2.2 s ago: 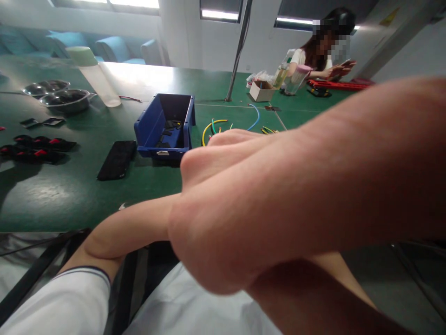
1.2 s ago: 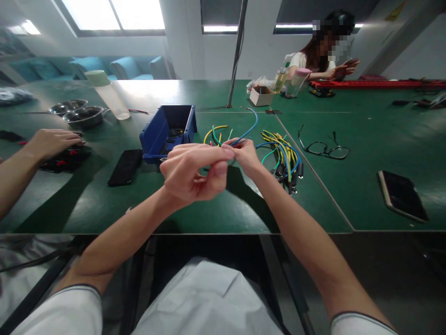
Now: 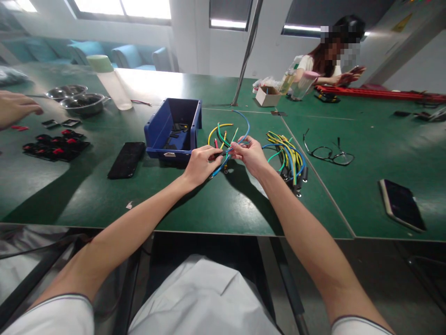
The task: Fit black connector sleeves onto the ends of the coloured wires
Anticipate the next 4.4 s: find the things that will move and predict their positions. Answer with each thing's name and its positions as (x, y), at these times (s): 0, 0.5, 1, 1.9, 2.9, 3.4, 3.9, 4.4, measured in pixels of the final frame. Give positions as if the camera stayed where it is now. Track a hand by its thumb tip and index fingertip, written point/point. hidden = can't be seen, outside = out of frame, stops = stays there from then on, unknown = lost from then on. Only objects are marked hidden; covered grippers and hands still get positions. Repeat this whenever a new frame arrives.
long blue wire: (248, 130) (248, 129) (248, 127) (255, 123) (277, 123) (294, 136) (300, 151) hidden
black connector sleeve: (222, 154) (222, 153) (223, 153) (231, 152) (255, 151) (274, 162) (278, 171) (274, 174)
left hand: (222, 158)/(225, 153) (223, 157)/(226, 153) (222, 158)/(225, 152) (195, 131)/(199, 129) (187, 149)/(184, 144) (182, 138)/(181, 136) (184, 132)/(181, 132) (187, 128)/(184, 124)
right hand: (230, 143)/(239, 141) (230, 144)/(238, 142) (230, 143)/(238, 142) (237, 138)/(242, 133) (261, 139)/(273, 126) (280, 151)/(290, 141) (282, 157)/(294, 150) (290, 154)/(317, 145)

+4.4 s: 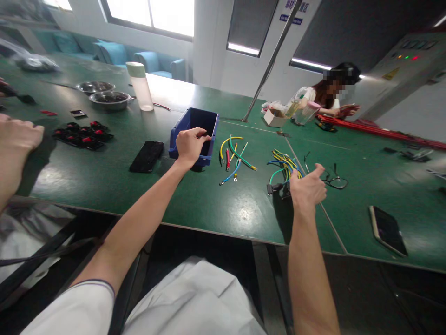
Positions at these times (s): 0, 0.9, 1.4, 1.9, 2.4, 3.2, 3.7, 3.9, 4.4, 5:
short blue wire: (232, 173) (235, 173) (259, 156) (263, 156) (261, 156) (258, 155) (258, 154) stops
black connector sleeve: (207, 138) (232, 166) (231, 166) (231, 166) (230, 167) (231, 166) (233, 160) (233, 161) (236, 159) (237, 158)
left hand: (209, 136)/(206, 132) (240, 172)/(237, 167) (240, 171)/(236, 167) (239, 171)/(236, 169) (239, 171)/(236, 168) (239, 170)/(237, 166) (234, 165)/(237, 160) stops
right hand: (294, 172)/(319, 167) (240, 164)/(241, 171) (263, 146)/(258, 148) (269, 143)/(260, 147) (264, 143)/(260, 150) (255, 146)/(255, 151) (255, 149)/(258, 150) stops

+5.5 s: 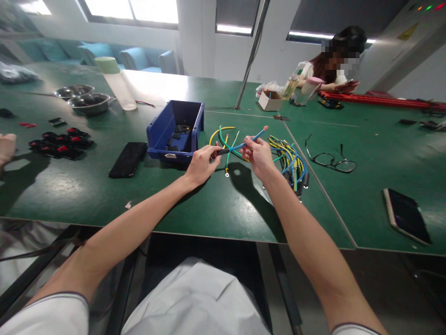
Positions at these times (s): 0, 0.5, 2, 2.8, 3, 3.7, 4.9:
right hand: (244, 138)/(247, 140) (240, 138)/(244, 142) (237, 142)/(240, 145) stops

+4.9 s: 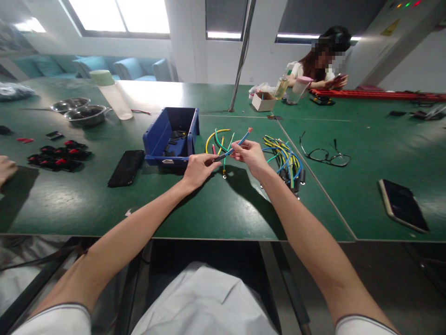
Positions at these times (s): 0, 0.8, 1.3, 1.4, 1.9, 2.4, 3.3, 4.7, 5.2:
short blue wire: (235, 147) (242, 143) (242, 143) (242, 143) (242, 143) (242, 144) (273, 138) hidden hidden
black connector sleeve: (218, 158) (232, 153) (233, 153) (232, 152) (232, 152) (233, 154) hidden hidden hidden
left hand: (221, 163)/(220, 158) (212, 153)/(215, 152) (177, 133)/(181, 128) (176, 134)/(179, 130) (181, 146)/(179, 151) (182, 146)/(180, 153) (186, 145)/(181, 154) (185, 144)/(184, 148) (182, 147)/(185, 144)
right hand: (230, 144)/(233, 146) (239, 136)/(241, 137) (239, 137)/(241, 137) (239, 137)/(241, 137) (239, 137)/(240, 137) (240, 137)/(240, 137) (269, 139)/(271, 139) unknown

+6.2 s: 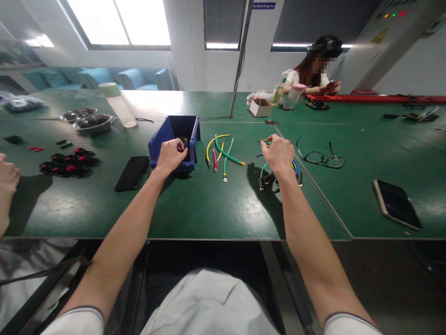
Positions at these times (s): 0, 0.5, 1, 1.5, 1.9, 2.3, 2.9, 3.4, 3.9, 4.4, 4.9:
long green-and-yellow wire: (224, 154) (224, 154) (223, 153) (228, 147) (230, 142) (238, 134) (243, 136) (254, 135) (259, 135) stops
black connector sleeve: (181, 147) (183, 147) (184, 148) (183, 143) (183, 141) (188, 142) (200, 151) (210, 157) (216, 164) (217, 168) (218, 169)
left hand: (187, 150)/(184, 152) (188, 149)/(188, 145) (188, 149)/(188, 146) (189, 144)/(185, 142) (190, 140)/(184, 137) (196, 142)/(191, 139) (208, 152)/(204, 148) (218, 160)/(213, 155) (223, 168)/(220, 162) (221, 170)/(222, 168) (221, 172)/(222, 172)
right hand: (263, 143)/(269, 142) (237, 161)/(241, 157) (236, 161)/(238, 161) (237, 158)/(239, 159) (235, 156)/(236, 157) (233, 157)/(235, 156) (232, 155)/(235, 152) (237, 150)/(241, 150) (245, 146)/(247, 143) (242, 146)/(249, 144) (240, 145)/(247, 143)

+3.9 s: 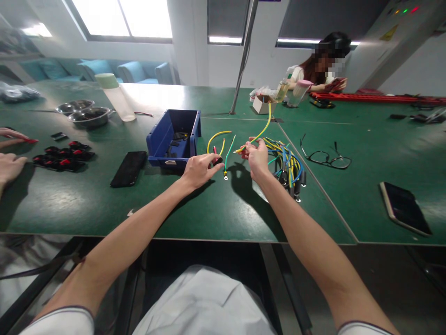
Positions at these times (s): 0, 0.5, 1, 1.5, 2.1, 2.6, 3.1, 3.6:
long green-and-yellow wire: (263, 131) (265, 130) (263, 129) (257, 129) (252, 130) (249, 131) (246, 132) (245, 131)
left hand: (223, 165)/(220, 160) (222, 168)/(223, 165) (222, 170)/(222, 169) (222, 170)/(222, 170) (222, 169)/(222, 168) (222, 169)/(221, 168) (222, 166)/(221, 164) (221, 166)/(221, 163)
right hand: (247, 143)/(249, 140) (244, 143)/(252, 140) (243, 142)/(250, 140) (238, 143)/(245, 140) (233, 145)/(240, 142) (231, 147)/(238, 144) (229, 148)/(237, 145) (227, 150)/(235, 146)

